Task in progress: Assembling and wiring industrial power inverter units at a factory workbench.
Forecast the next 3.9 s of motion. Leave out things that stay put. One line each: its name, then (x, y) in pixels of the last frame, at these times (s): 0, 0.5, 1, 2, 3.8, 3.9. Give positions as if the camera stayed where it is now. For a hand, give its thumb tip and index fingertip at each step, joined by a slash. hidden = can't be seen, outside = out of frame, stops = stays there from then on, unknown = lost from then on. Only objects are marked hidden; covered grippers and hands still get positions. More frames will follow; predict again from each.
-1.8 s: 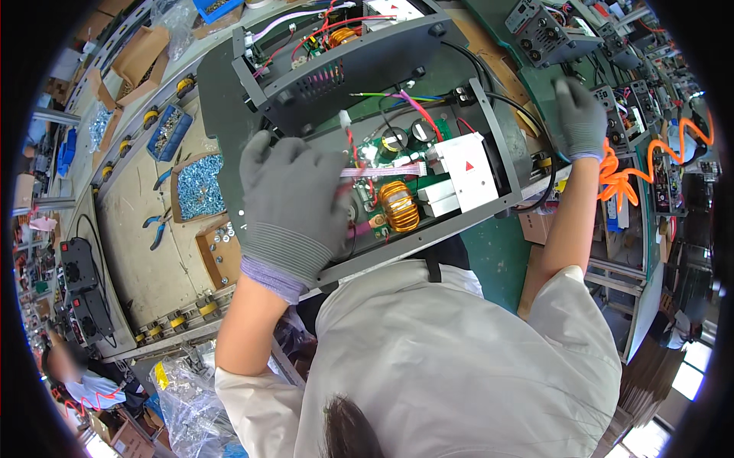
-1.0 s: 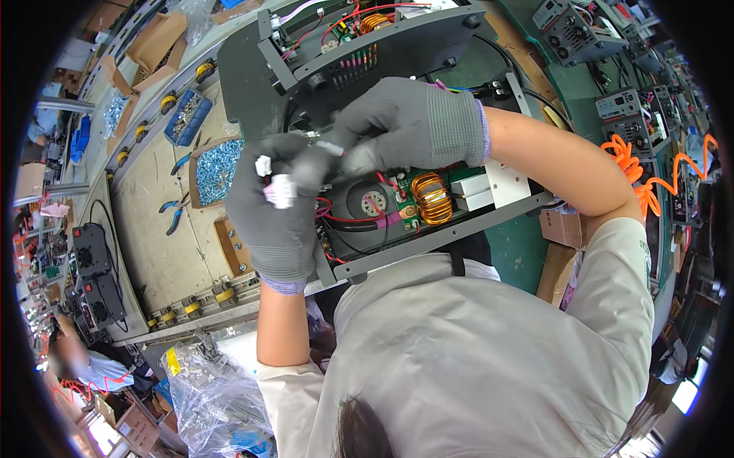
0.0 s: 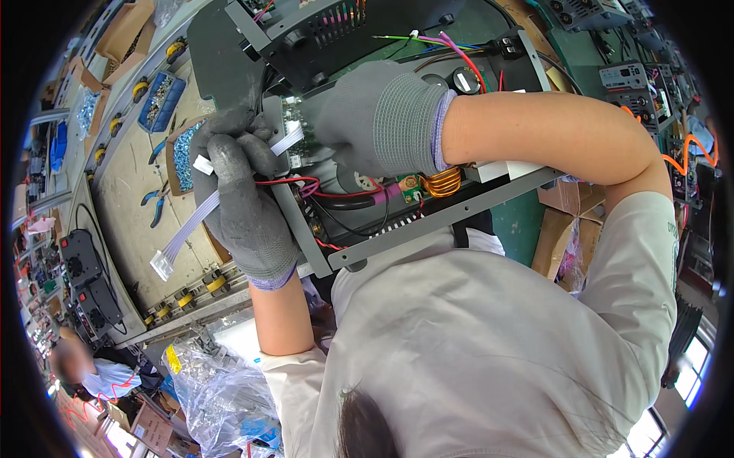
white-purple ribbon cable with connector: (222, 192) (224, 186) (222, 192) (244, 214) (223, 205) (224, 206)
left hand: (212, 135)/(241, 108) (216, 126)/(245, 104) (204, 137)/(240, 110) (270, 140)/(249, 93) (219, 131)/(240, 82) (219, 131)/(241, 81)
right hand: (350, 146)/(360, 137) (343, 154)/(350, 144) (340, 178)/(357, 163) (311, 144)/(303, 153) (350, 161)/(354, 150) (351, 161)/(355, 149)

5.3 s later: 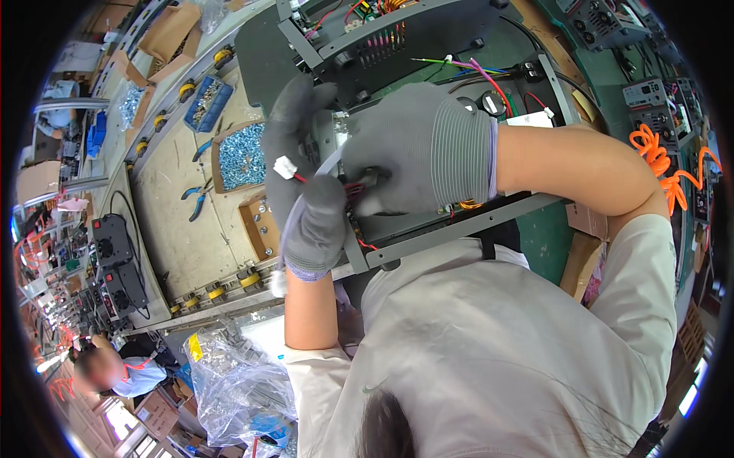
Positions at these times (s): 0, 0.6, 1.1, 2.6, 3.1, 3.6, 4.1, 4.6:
white-purple ribbon cable with connector: (298, 206) (307, 166) (288, 200) (286, 191) (283, 197) (288, 201) (299, 197) (288, 198)
left hand: (324, 183)/(290, 82) (312, 150)/(309, 117) (334, 150)/(320, 126) (295, 134)/(298, 88) (304, 135)/(304, 95) (299, 151)/(300, 103) (354, 160)/(329, 148) (294, 156)/(304, 106)
right hand: (365, 194)/(374, 174) (379, 173)/(384, 164) (365, 132)/(368, 118) (354, 110)/(357, 101) (383, 249)/(406, 232) (394, 177)/(400, 176) (366, 166)/(375, 164) (373, 161)/(379, 161)

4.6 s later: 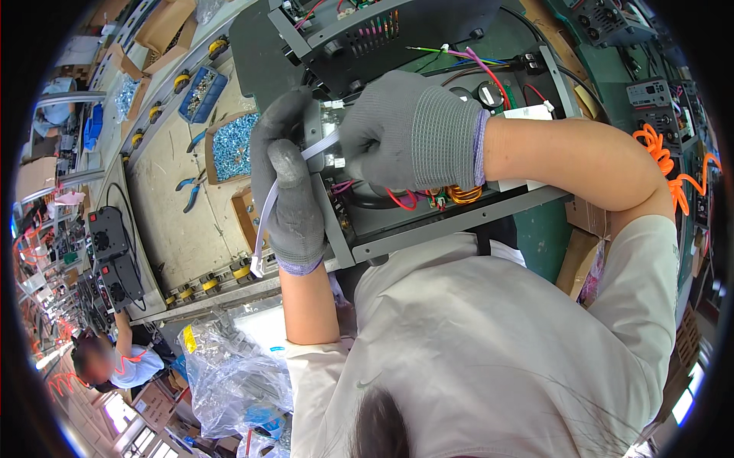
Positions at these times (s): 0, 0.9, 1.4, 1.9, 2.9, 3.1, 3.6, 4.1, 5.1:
white-purple ribbon cable with connector: (275, 191) (283, 190) (300, 106) (344, 142) hidden hidden hidden hidden hidden
left hand: (279, 149)/(294, 96) (287, 147)/(305, 93) (256, 115)/(238, 60) (398, 172)/(385, 123) (379, 200)/(356, 185) (376, 200)/(354, 186) (368, 209)/(350, 192) (368, 221)/(359, 200) (350, 219)/(342, 215)
right hand: (364, 153)/(371, 153) (354, 151)/(364, 149) (375, 92)/(344, 70) (423, 115)/(374, 93) (558, 167)/(552, 88) (557, 185)/(556, 101) (523, 201)/(517, 114) (551, 208)/(542, 136) (535, 220)/(525, 154)

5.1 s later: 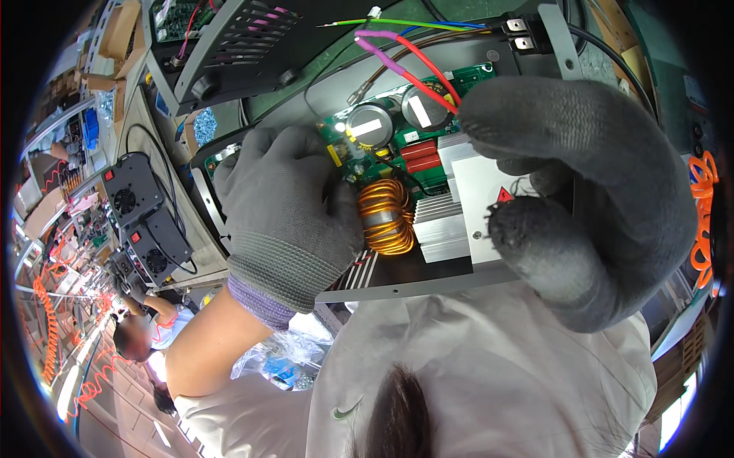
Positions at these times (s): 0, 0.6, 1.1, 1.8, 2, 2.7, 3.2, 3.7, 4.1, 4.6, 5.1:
left hand: (330, 186)/(323, 181) (313, 196)/(308, 186) (304, 203)/(293, 190) (309, 203)/(299, 190) (304, 205)/(300, 200) (303, 195)/(300, 189) (280, 150)/(274, 87) (218, 176)/(214, 157) (228, 187)/(231, 164) (322, 80)/(322, 54) (370, 96)/(369, 65)
right hand: (523, 216)/(508, 124) (461, 196)/(443, 95) (388, 236)/(364, 144) (412, 231)/(382, 150) (422, 229)/(400, 136) (468, 208)/(422, 122) (501, 193)/(464, 115) outside (499, 83)/(475, 71) (422, 45)/(408, 33) (426, 82)/(409, 66)

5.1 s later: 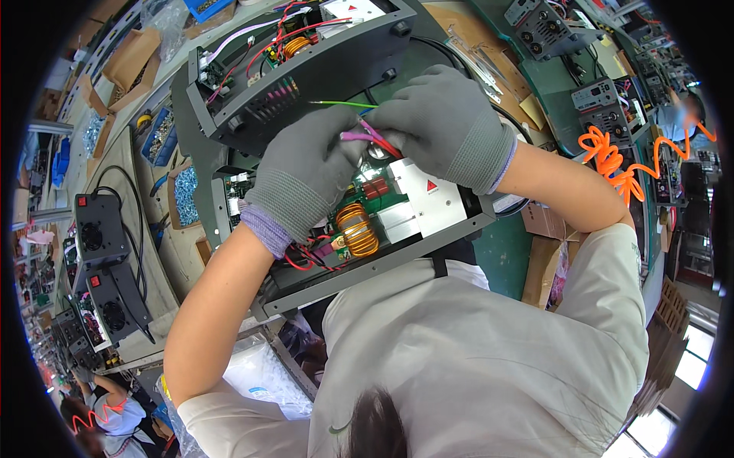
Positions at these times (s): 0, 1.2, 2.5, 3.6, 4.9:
open grey inverter chassis with circuit board: (356, 206) (356, 202) (379, 247) (365, 238) (356, 205)
left hand: (358, 143)/(354, 127) (324, 125)/(311, 121) (358, 214)/(341, 165) (357, 184)/(347, 146) (222, 173)/(218, 154)
right hand: (390, 135)/(380, 126) (396, 129)/(396, 118) (460, 190)/(468, 181) (422, 155)/(422, 144) (256, 163)/(256, 149)

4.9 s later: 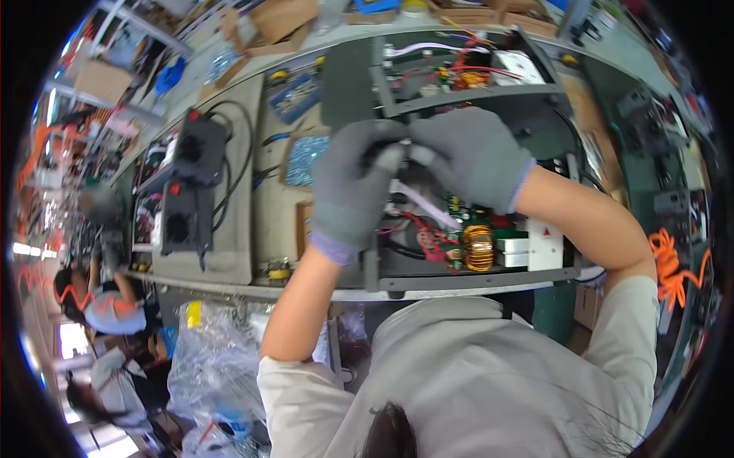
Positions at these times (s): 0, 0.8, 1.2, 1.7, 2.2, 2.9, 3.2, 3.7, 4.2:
open grey inverter chassis with circuit board: (464, 220) (464, 220) (464, 220) (464, 220) (464, 220) (486, 227) (486, 227) (490, 227) (491, 238)
left hand: (393, 148)/(397, 132) (373, 140)/(379, 117) (381, 138)/(389, 120) (383, 134)/(394, 119) (400, 137)/(400, 118) (417, 175)/(408, 162) (416, 189)/(405, 175) (423, 182)/(413, 173) (396, 102)/(382, 92)
right hand: (418, 155)/(419, 145) (427, 171)/(426, 162) (416, 178)/(427, 162) (425, 169)/(428, 158) (421, 151)/(423, 144) (540, 172)/(535, 166) (522, 159)/(521, 157) (526, 160)/(530, 157) (533, 104)/(535, 83)

